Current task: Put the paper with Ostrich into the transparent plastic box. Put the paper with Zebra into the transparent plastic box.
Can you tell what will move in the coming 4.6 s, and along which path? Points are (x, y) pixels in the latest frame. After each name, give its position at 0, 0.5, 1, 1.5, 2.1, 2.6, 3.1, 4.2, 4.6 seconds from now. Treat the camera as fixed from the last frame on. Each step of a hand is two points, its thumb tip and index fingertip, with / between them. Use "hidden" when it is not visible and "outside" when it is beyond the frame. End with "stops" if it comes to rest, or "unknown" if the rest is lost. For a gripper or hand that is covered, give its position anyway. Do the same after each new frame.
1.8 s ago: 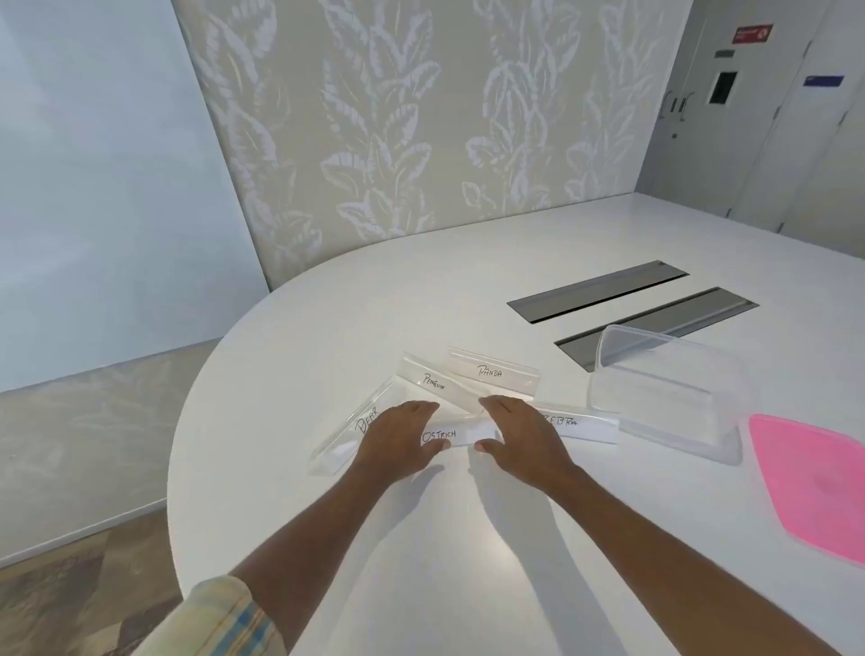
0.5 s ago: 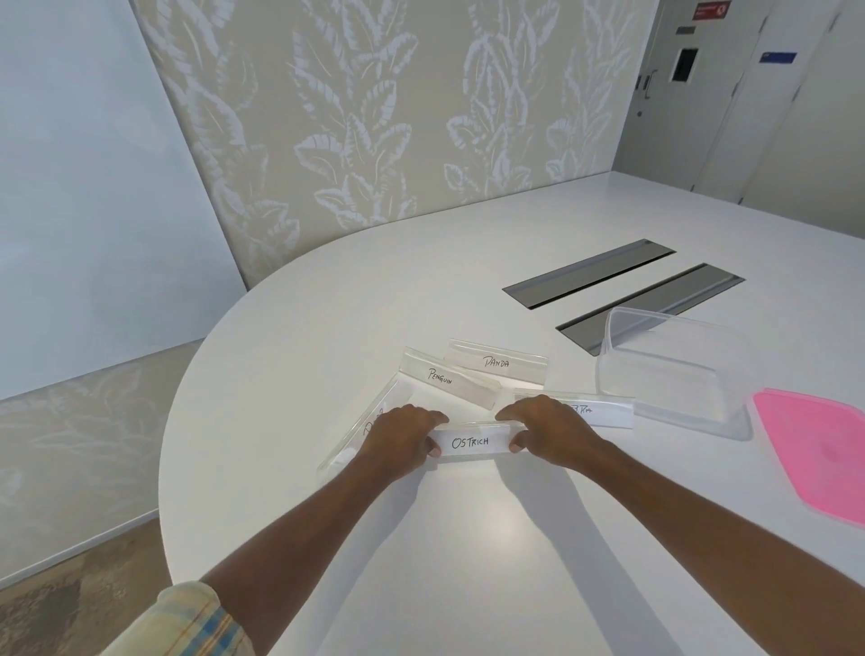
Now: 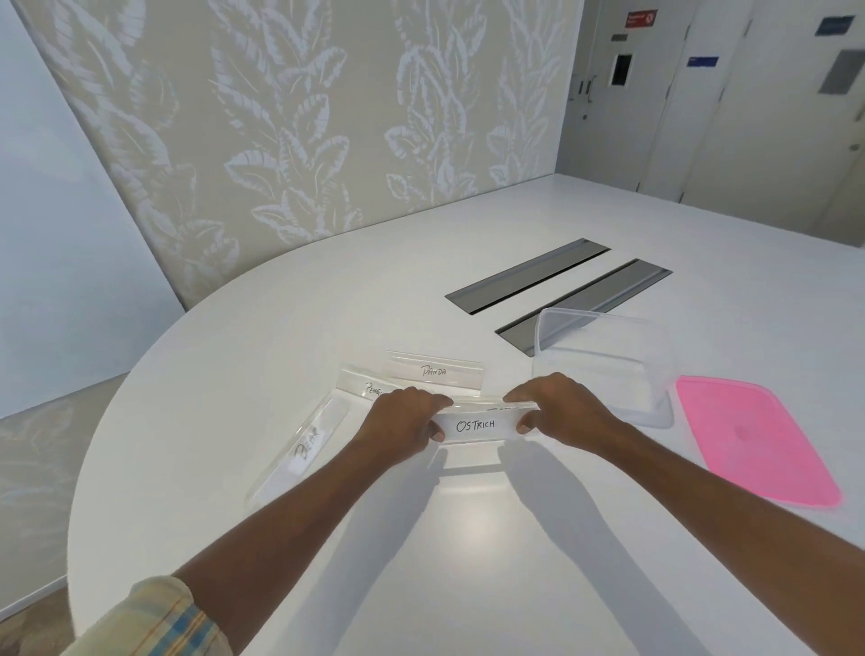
paper label marked Ostrich: (478, 423) (566, 344) (614, 326) (607, 353) (602, 368) stops
left hand: (421, 421)/(448, 398) (509, 339)/(532, 328) (564, 326)/(577, 315) (565, 357)/(574, 342) (564, 369)/(572, 350) (594, 349)/(584, 330) (491, 333)/(496, 335) (449, 407)/(447, 397) (448, 391)/(441, 384)
right hand: (527, 425)/(508, 400) (615, 356)/(599, 334) (658, 342)/(646, 324) (643, 367)/(635, 347) (650, 372)/(633, 358) (630, 351)/(625, 340) (634, 344)/(632, 339) (577, 414)/(569, 412) (577, 403)/(569, 400)

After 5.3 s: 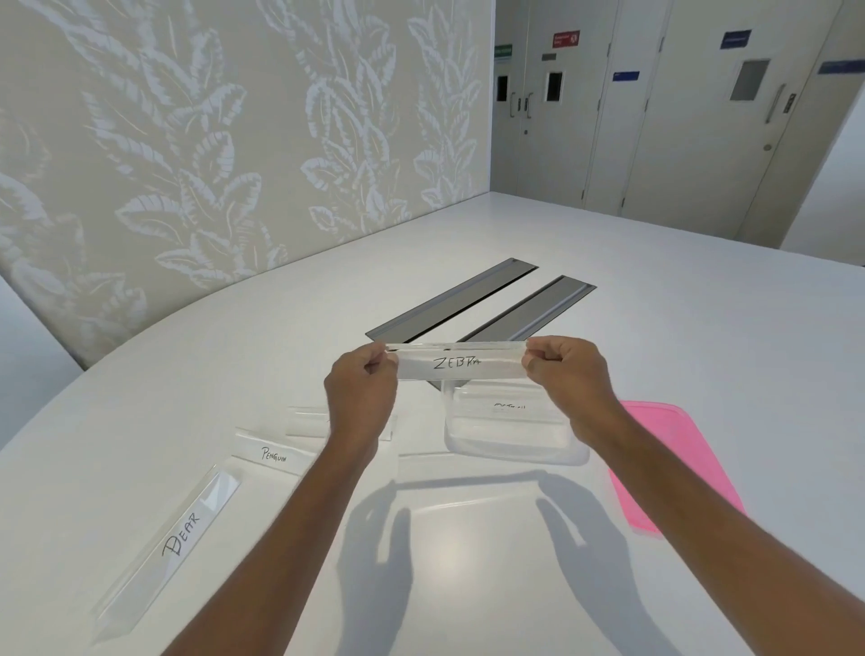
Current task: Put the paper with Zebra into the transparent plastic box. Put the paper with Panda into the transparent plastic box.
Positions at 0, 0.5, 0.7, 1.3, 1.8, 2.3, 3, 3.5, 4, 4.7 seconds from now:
paper label marked Zebra: (458, 361) (508, 362) (512, 371) (509, 388) (507, 397) (508, 397) (499, 402) stops
paper label marked Panda: (316, 423) (316, 423) (316, 423) (316, 423) (316, 423) (316, 423) (316, 423) (316, 423) (334, 422) (332, 422)
left hand: (388, 356)/(390, 341) (443, 357)/(453, 344) (444, 373)/(457, 358) (447, 374)/(444, 372) (456, 381)/(456, 377) (456, 376)/(459, 377) (339, 379)/(355, 371) (269, 414)/(272, 406) stops
right hand: (529, 357)/(530, 344) (577, 368)/(577, 366) (588, 378)/(578, 363) (575, 398)/(568, 398) (567, 401)/(563, 401) (566, 394)/(563, 387) (482, 369)/(469, 359) (404, 408)/(389, 401) (396, 430)/(391, 414) (393, 433)/(386, 432)

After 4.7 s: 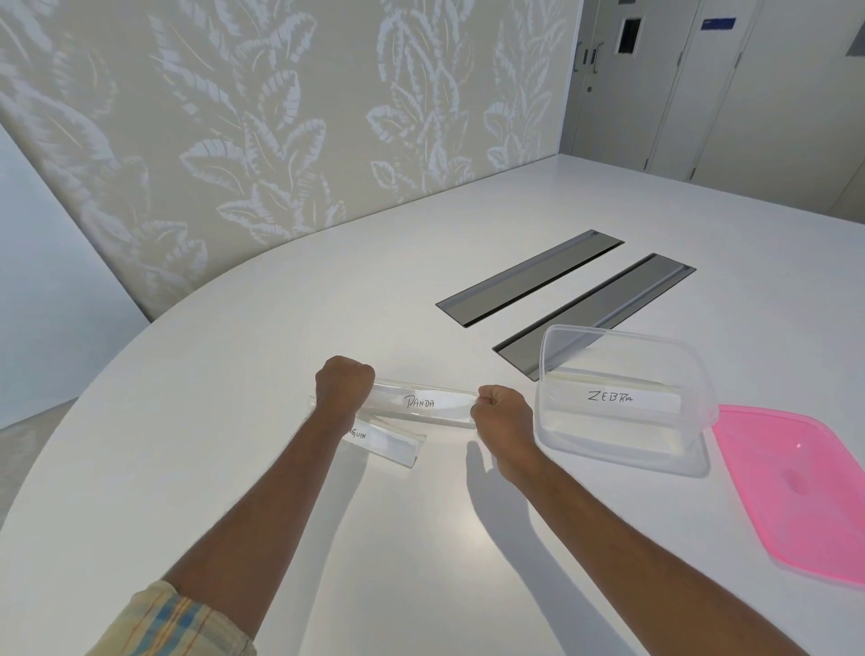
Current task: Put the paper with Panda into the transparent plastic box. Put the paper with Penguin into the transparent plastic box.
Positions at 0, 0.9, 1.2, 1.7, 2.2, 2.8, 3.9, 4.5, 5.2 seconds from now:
paper label marked Panda: (420, 403) (511, 338) (590, 339) (637, 364) (628, 374) (621, 383) (617, 392) stops
left hand: (355, 384)/(354, 377) (432, 311)/(437, 306) (506, 318)/(520, 311) (562, 343)/(566, 347) (572, 356)/(585, 348) (572, 374)/(574, 363) (567, 368)/(572, 354) (453, 382)/(469, 379) (286, 419)/(304, 405)
right hand: (490, 422)/(479, 420) (598, 351)/(600, 350) (678, 352)/(684, 345) (721, 382)/(759, 379) (717, 386)/(704, 363) (703, 399)/(701, 398) (705, 396)/(704, 409) (597, 402)/(584, 408) (442, 458)/(426, 452)

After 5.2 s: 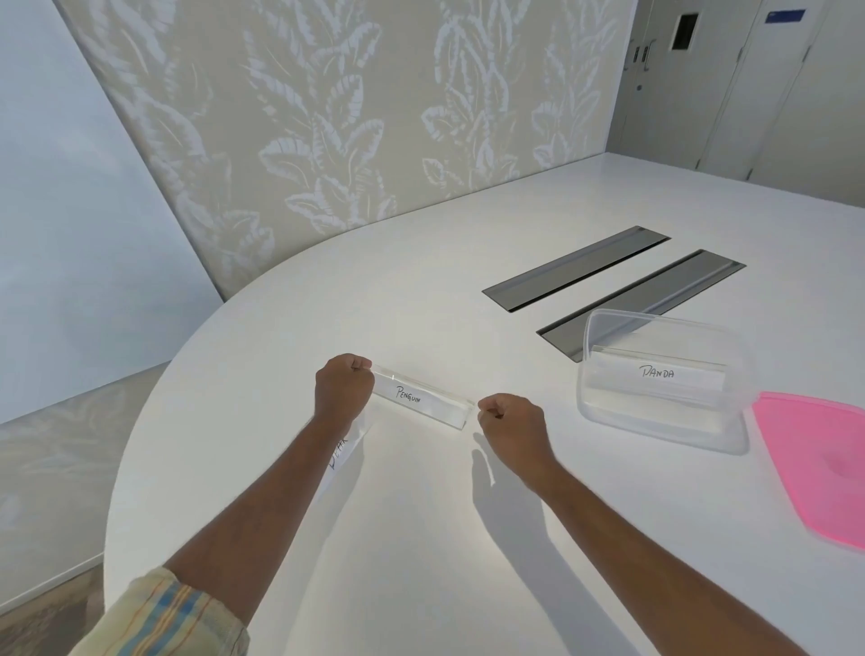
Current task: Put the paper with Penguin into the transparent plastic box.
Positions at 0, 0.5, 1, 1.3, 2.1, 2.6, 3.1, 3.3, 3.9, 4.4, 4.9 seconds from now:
paper label marked Penguin: (415, 398) (414, 396) (417, 396) (423, 392) (530, 340) (633, 326) (658, 343) (651, 348) (644, 359) (645, 369) (644, 370)
left hand: (356, 377)/(369, 367) (351, 371)/(357, 368) (362, 369)/(370, 367) (367, 362)/(369, 359) (473, 313)/(476, 312) (578, 303)/(585, 301) (609, 317)/(617, 310) (599, 321)/(610, 314) (593, 342)/(602, 323) (602, 355)/(613, 341) (608, 355)/(608, 362)
right hand: (492, 418)/(478, 412) (476, 425)/(472, 424) (471, 421)/(467, 415) (481, 418)/(475, 409) (621, 366)/(629, 354) (742, 349)/(749, 342) (762, 361)/(768, 352) (756, 370)/(768, 362) (747, 367)/(731, 348) (748, 370)/(736, 365) (748, 369)/(741, 379)

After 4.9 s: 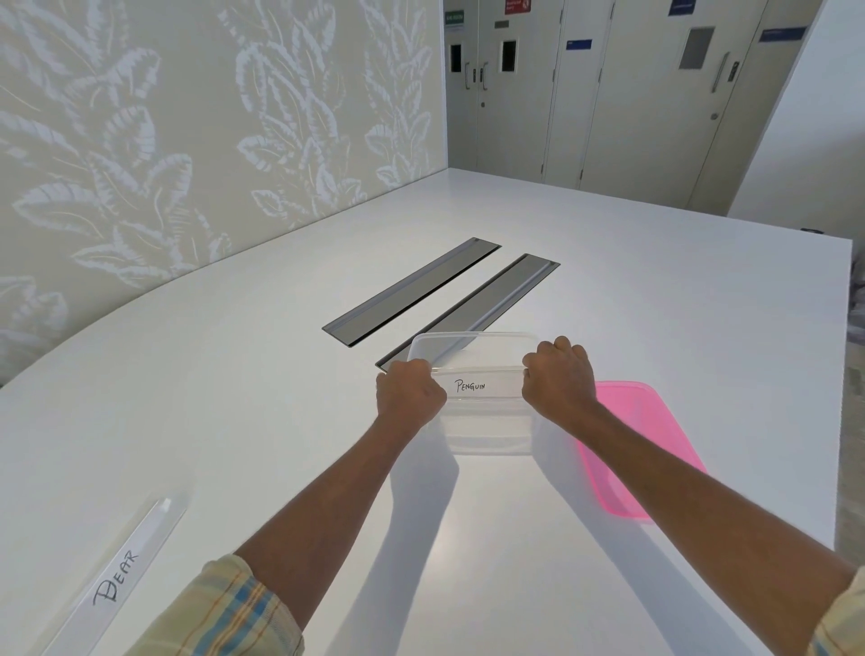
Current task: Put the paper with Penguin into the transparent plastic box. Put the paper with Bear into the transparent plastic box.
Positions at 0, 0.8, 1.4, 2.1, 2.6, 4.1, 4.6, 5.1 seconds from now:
paper label marked Bear: (115, 576) (115, 576) (115, 576) (115, 576) (109, 582) (108, 579) (168, 523) (288, 427)
left hand: (422, 384)/(425, 391) (389, 395)/(400, 390) (200, 499)/(213, 479) outside outside outside (60, 617)/(57, 586) (190, 475)/(191, 446)
right hand: (543, 372)/(541, 383) (491, 388)/(478, 371) (322, 437)/(310, 421) (177, 519)/(179, 485) (161, 516)/(163, 497) (170, 509)/(166, 493) (239, 460)/(236, 444) (357, 395)/(356, 374)

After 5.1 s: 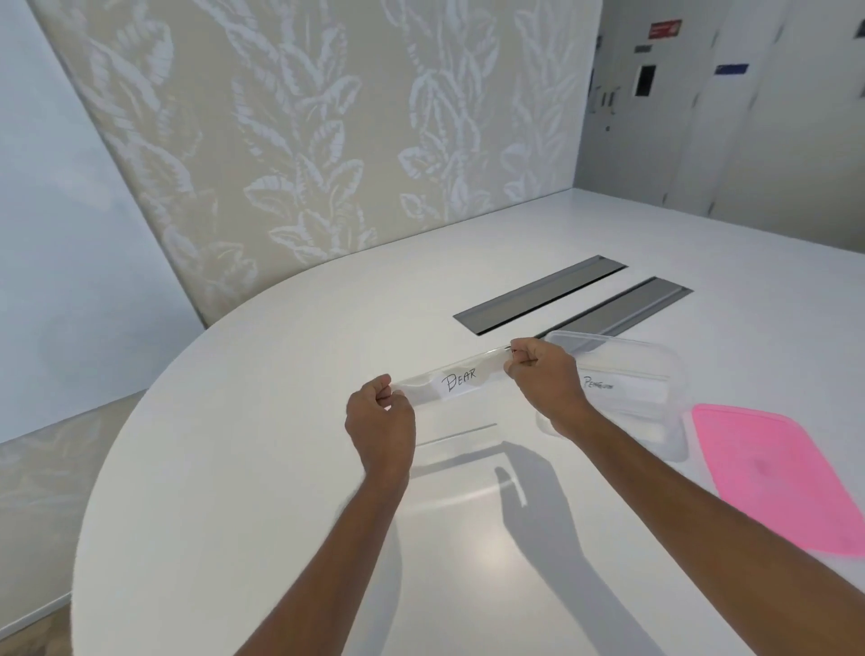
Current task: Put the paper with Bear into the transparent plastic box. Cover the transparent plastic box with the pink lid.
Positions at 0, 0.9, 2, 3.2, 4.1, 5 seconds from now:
paper label marked Bear: (457, 379) (610, 346) (616, 371) (612, 377) stops
pink plastic lid: (774, 475) (774, 475) (774, 475) (774, 475) (802, 477) (837, 417)
left hand: (386, 397)/(384, 378) (551, 332)/(551, 322) (565, 363)/(574, 352) (589, 358)/(603, 344) (776, 504)/(781, 492) (793, 441)/(798, 434)
right hand: (513, 365)/(512, 348) (672, 358)/(678, 357) (695, 394)/(707, 376) (723, 387)/(714, 362) outside outside

